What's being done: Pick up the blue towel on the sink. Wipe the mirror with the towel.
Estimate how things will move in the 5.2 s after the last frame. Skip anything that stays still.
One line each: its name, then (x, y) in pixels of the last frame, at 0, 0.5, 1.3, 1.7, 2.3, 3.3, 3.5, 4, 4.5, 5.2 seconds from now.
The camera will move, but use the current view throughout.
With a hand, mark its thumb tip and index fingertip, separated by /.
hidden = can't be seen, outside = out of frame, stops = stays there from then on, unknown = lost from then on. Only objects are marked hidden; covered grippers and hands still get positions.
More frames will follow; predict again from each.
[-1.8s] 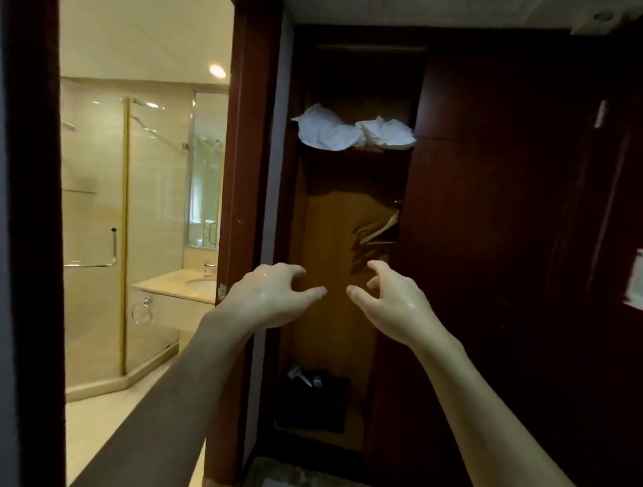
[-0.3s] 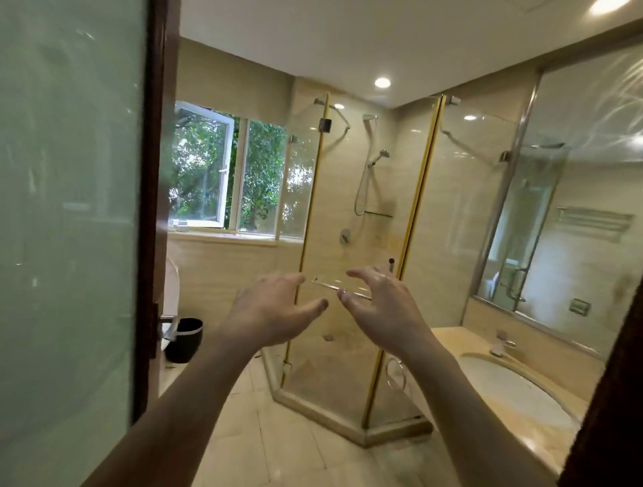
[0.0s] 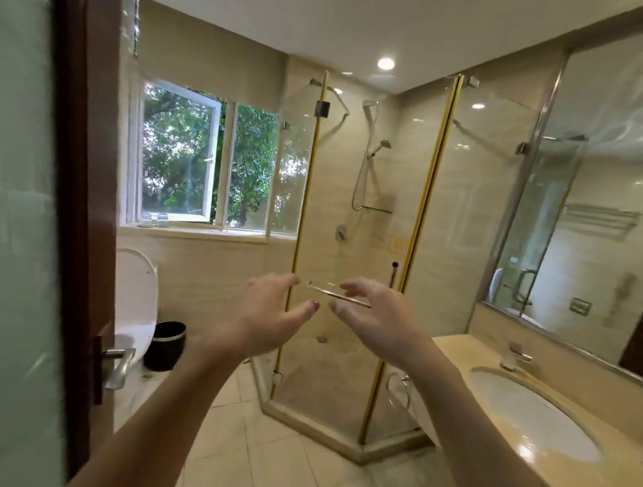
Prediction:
blue towel: hidden outside outside outside outside outside outside outside (563, 420) (562, 452)
left hand: (319, 299)/(304, 271) (410, 262)/(401, 252) (550, 274)/(552, 266) (588, 328)/(600, 324) outside outside outside (608, 388)/(631, 414) (553, 394)/(559, 402) (550, 423)/(568, 420)
right hand: (329, 299)/(335, 281) (429, 266)/(437, 263) (560, 276)/(581, 273) (620, 328)/(642, 329) outside outside outside outside (591, 430)/(595, 434) (586, 455)/(631, 480)

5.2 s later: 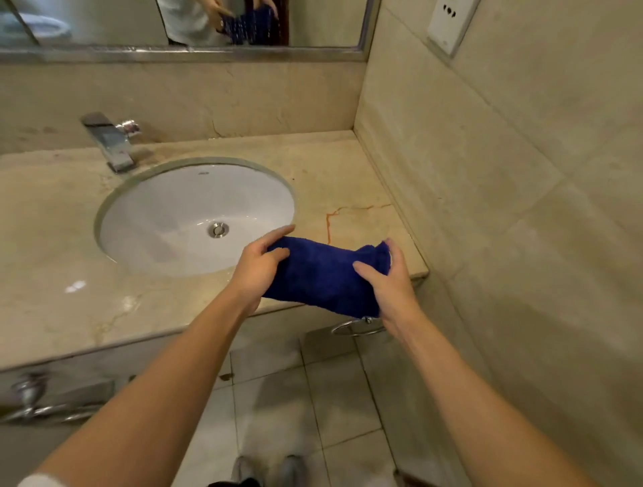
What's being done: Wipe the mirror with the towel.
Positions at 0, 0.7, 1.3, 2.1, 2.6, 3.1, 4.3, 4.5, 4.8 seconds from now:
blue towel: (325, 276) (320, 246) (319, 233) (325, 234) (326, 235) (323, 218) outside hidden hidden
left hand: (285, 251)/(291, 221) (302, 229)/(296, 218) (306, 229)/(307, 207) (317, 224)/(321, 210) (318, 225)/(324, 211) (311, 211)/(317, 207) outside unknown
right hand: (353, 262)/(384, 236) (342, 246)/(349, 241) (331, 238)/(349, 245) (331, 247)/(351, 256) (331, 246)/(349, 260) (339, 224)/(352, 228) outside unknown

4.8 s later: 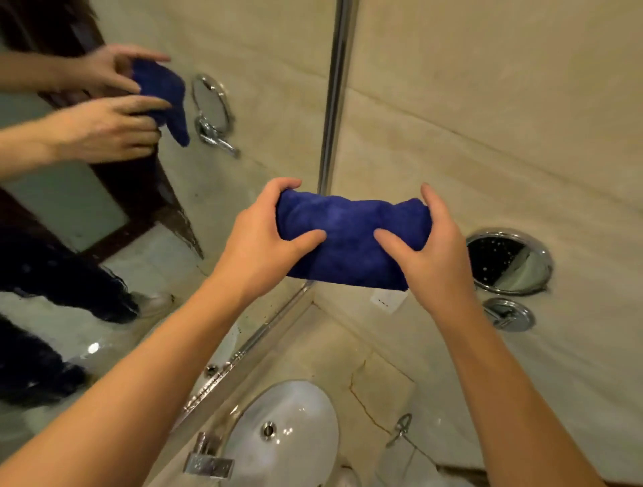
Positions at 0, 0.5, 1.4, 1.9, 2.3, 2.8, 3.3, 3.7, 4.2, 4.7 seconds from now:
blue towel: (350, 241) (291, 66) hidden hidden hidden hidden hidden hidden hidden hidden
left hand: (323, 230)/(302, 178) (232, 15)/outside unknown
right hand: (377, 230)/(422, 181) (316, 67)/outside unknown

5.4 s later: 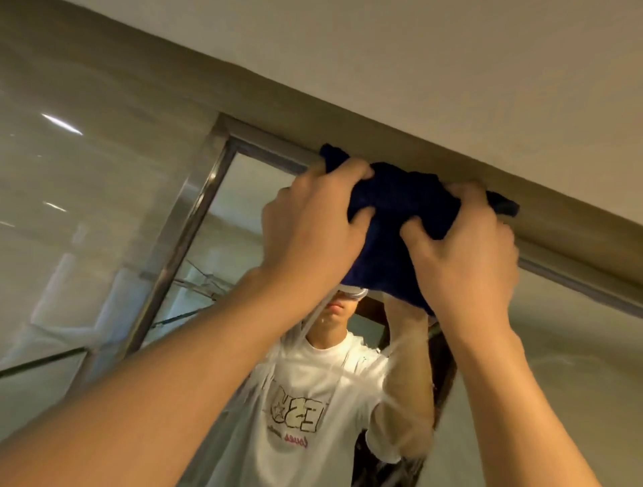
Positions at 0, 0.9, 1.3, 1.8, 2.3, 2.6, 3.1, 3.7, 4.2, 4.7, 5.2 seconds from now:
blue towel: (394, 227) (414, 244) (277, 183) (487, 266) (352, 214) (463, 255) (519, 285) outside (547, 301) outside outside
left hand: (374, 201)/(375, 163) (383, 208)/(387, 169) (256, 155)/(248, 108) (445, 243)/(464, 213) (336, 188)/(337, 148) (438, 229)/(450, 193) (499, 251)/(516, 213) (620, 308)/(642, 266) (544, 282)/(549, 245) outside outside
right hand: (408, 213)/(434, 182) (408, 222)/(450, 198) (287, 156)/(317, 128) (489, 249)/(518, 230) (376, 195)/(397, 166) (481, 242)/(509, 221) (547, 270)/(581, 243) outside (597, 282)/(618, 244) outside outside

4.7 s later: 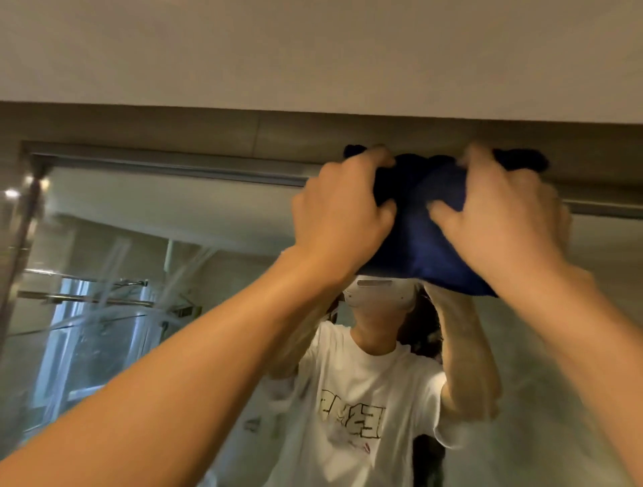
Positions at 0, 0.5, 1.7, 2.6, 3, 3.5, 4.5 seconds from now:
blue towel: (422, 216) (383, 210) (616, 235) outside outside outside (612, 233)
left hand: (391, 196)/(396, 151) (359, 191)/(359, 149) (557, 203)/(561, 159) outside outside outside (572, 201)/(575, 157)
right hand: (428, 198)/(457, 159) (397, 185)/(419, 145) (603, 213)/(637, 185) outside outside outside (642, 212)/outside

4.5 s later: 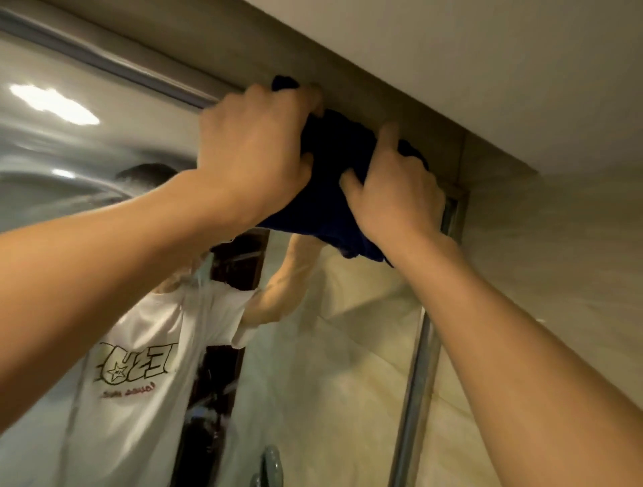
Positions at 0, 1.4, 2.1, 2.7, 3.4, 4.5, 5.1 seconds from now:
blue towel: (330, 176) (477, 251) (470, 257) (455, 334) (466, 265) (467, 290) (447, 415)
left hand: (302, 136)/(312, 93) (436, 232)/(433, 208) (443, 239)/(440, 232) (433, 315)/(432, 294) (444, 245)/(439, 233) (437, 292)/(435, 272) (424, 396)/(410, 364)
right hand: (350, 161)/(379, 135) (487, 227)/(486, 183) (464, 218)/(466, 205) (458, 298)/(449, 274) (461, 210)/(463, 199) (457, 250)/(459, 235) (447, 354)/(442, 337)

